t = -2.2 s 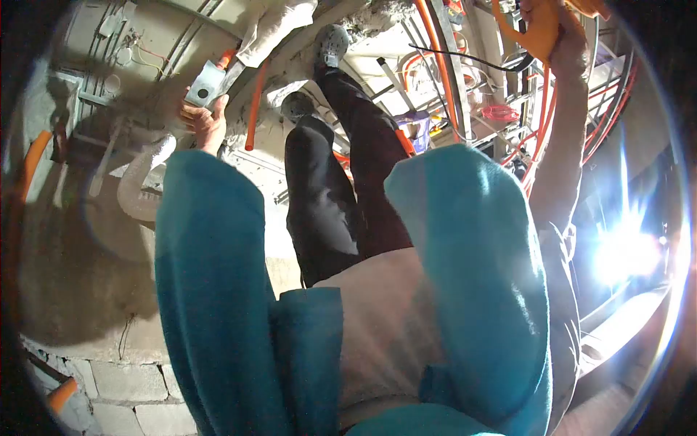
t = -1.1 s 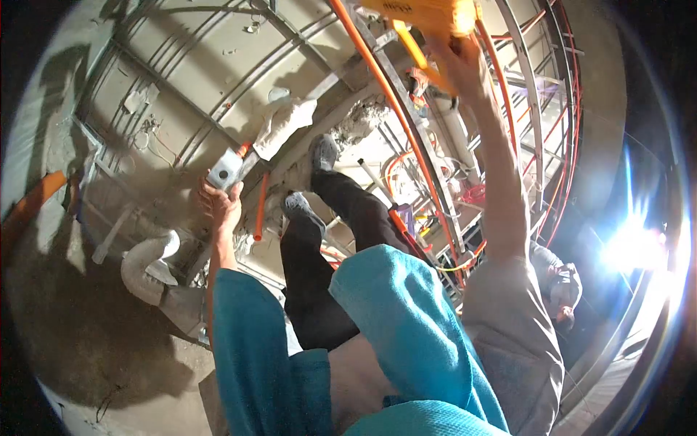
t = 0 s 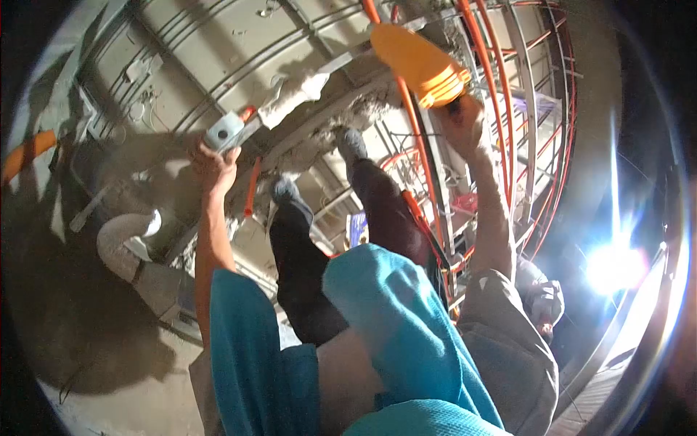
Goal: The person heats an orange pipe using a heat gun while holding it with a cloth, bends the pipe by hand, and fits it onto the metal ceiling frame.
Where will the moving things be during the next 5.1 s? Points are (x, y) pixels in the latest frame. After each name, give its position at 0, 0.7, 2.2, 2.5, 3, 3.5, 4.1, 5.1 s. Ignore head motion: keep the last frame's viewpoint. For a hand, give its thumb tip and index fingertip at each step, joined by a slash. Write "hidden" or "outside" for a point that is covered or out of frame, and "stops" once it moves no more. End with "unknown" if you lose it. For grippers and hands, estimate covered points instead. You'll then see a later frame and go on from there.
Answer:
yellow INGCO heat gun: (423, 68) (379, 45) outside outside (466, 39) outside (432, 18) (346, 68)
long orange pipe: (414, 125) (414, 125) (414, 125) (414, 125) (399, 146) (382, 147) (375, 146) (390, 150)
left hand: (238, 148)/(197, 136) (230, 152)/(193, 142) (351, 123)/(340, 97) (388, 104)/(372, 77) (412, 105)/(397, 78) (411, 101)/(392, 74) (413, 105)/(395, 77) (412, 98)/(393, 72)
right hand: (430, 104)/(441, 94) (404, 60)/(403, 37) outside (453, 6)/(445, 0) (483, 55)/(475, 47) outside (447, 40)/(457, 33) (376, 69)/(373, 55)

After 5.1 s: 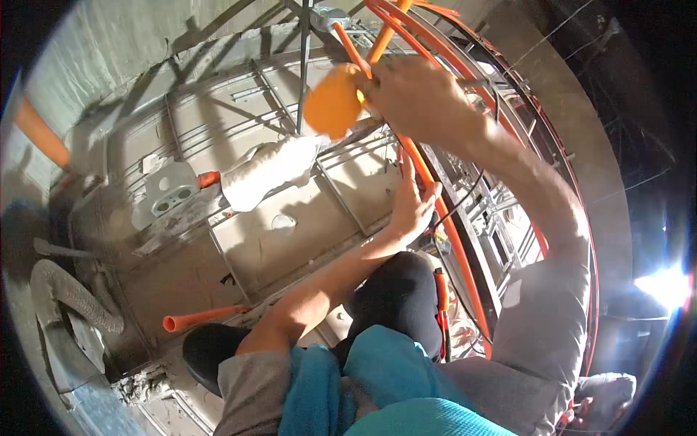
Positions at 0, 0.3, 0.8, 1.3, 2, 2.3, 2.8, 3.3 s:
yellow INGCO heat gun: (338, 100) (346, 122) (317, 77) (341, 118) (424, 38) (419, 33) (427, 60) (415, 59)
long orange pipe: (423, 169) (435, 195) (422, 167) (439, 202) (419, 159) (417, 156) (419, 148) (422, 149)
left hand: (436, 182)/(405, 148) (436, 184)/(426, 172) (437, 184)/(403, 149) (432, 190)/(434, 183) (439, 185)/(403, 152) (439, 184)/(404, 150) (443, 186)/(409, 149) (445, 185)/(414, 151)
right hand: (377, 98)/(370, 76) (387, 127)/(369, 105) (346, 84)/(336, 64) (377, 128)/(370, 104) (439, 50)/(446, 60) (434, 42)/(432, 51) (445, 68)/(436, 74) (434, 66)/(421, 70)

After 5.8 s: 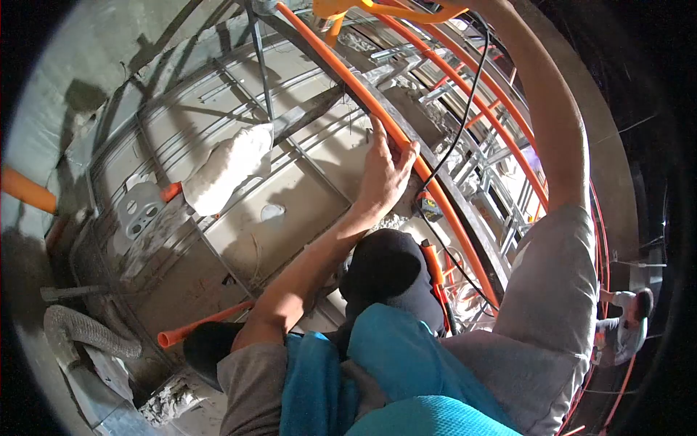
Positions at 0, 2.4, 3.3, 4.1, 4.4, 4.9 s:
yellow INGCO heat gun: (354, 7) (267, 6) (388, 7) (387, 32) (463, 106) (475, 153)
long orange pipe: (401, 140) (402, 141) (387, 123) (392, 124) (415, 152) (418, 165)
left hand: (417, 147)/(373, 117) (416, 147)/(376, 116) (417, 145)/(374, 115) (418, 147)/(380, 117) (422, 144)/(397, 114) (421, 145)/(391, 115)
right hand: outside outside (407, 13)/(405, 22) (406, 35)/(398, 45) (472, 76)/(458, 81) (489, 142)/(476, 141)

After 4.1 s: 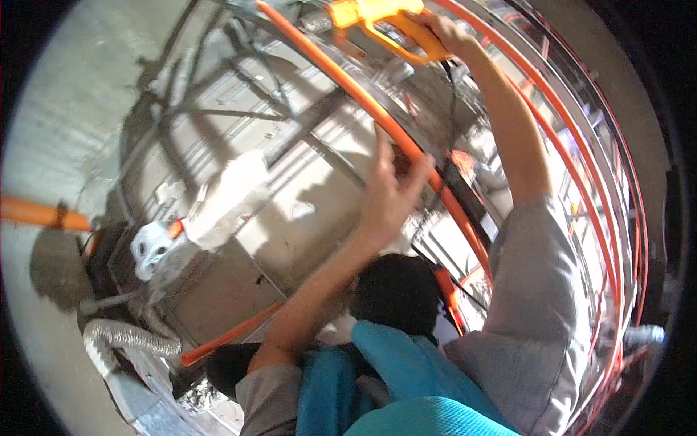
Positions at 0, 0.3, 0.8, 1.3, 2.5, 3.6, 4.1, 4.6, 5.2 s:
yellow INGCO heat gun: (379, 15) (482, 90) (504, 146) (508, 165) (439, 240) hidden (568, 188) stops
long orange pipe: (397, 133) (427, 166) (433, 179) (437, 187) (409, 152) (376, 119) (356, 104) (358, 103) (350, 101)
left hand: (430, 161)/(384, 123) (434, 158)/(403, 120) (434, 158)/(396, 120) (432, 155)/(402, 122) (425, 164)/(382, 120) (284, 65)/(282, 58) (252, 20)/outside (253, 17)/outside (253, 15)/outside
right hand: (408, 14)/(401, 27) (496, 58)/(480, 64) (523, 135)/(509, 134) (504, 158)/(500, 141) (481, 215)/(483, 214) (381, 129)/(376, 93) (383, 141)/(368, 118) (380, 144)/(360, 114) (373, 142)/(357, 105)

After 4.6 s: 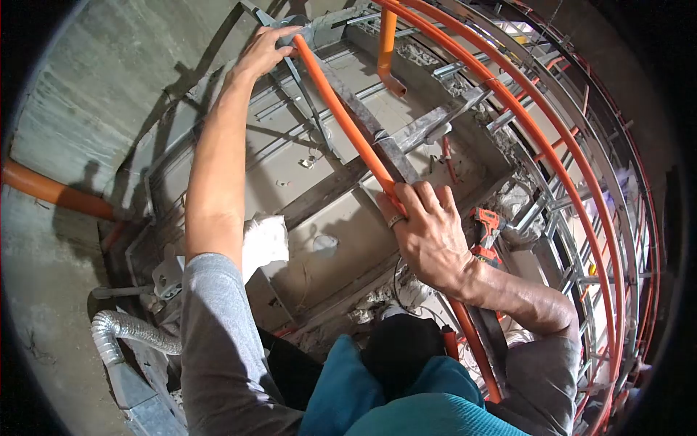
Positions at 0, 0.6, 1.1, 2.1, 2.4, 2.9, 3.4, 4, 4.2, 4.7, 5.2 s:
long orange pipe: (388, 183) (380, 177) (379, 173) (380, 173) (377, 171) (381, 175) (382, 174) (384, 175) (384, 175) (388, 182) (382, 178)
right hand: (403, 231)/(388, 197) (397, 226)/(386, 185) (397, 220)/(386, 174) (394, 219)/(384, 181) (395, 206)/(385, 176) (399, 203)/(385, 176) (395, 199)/(386, 177) (398, 198)/(396, 178) stops

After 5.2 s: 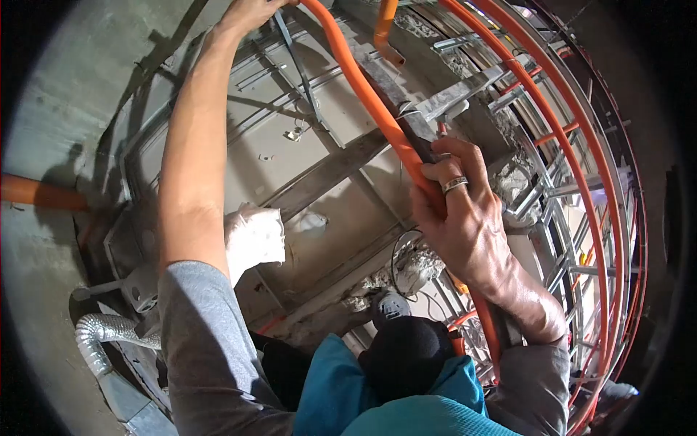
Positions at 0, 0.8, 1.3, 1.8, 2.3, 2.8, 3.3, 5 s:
long orange pipe: (414, 163) (416, 173) (421, 184) (440, 205) (429, 177) (430, 175) (429, 171) hidden
right hand: (429, 189)/(435, 172) (435, 220)/(425, 179) (446, 232)/(432, 193) (448, 232)/(447, 182) (455, 235)/(444, 186) stops

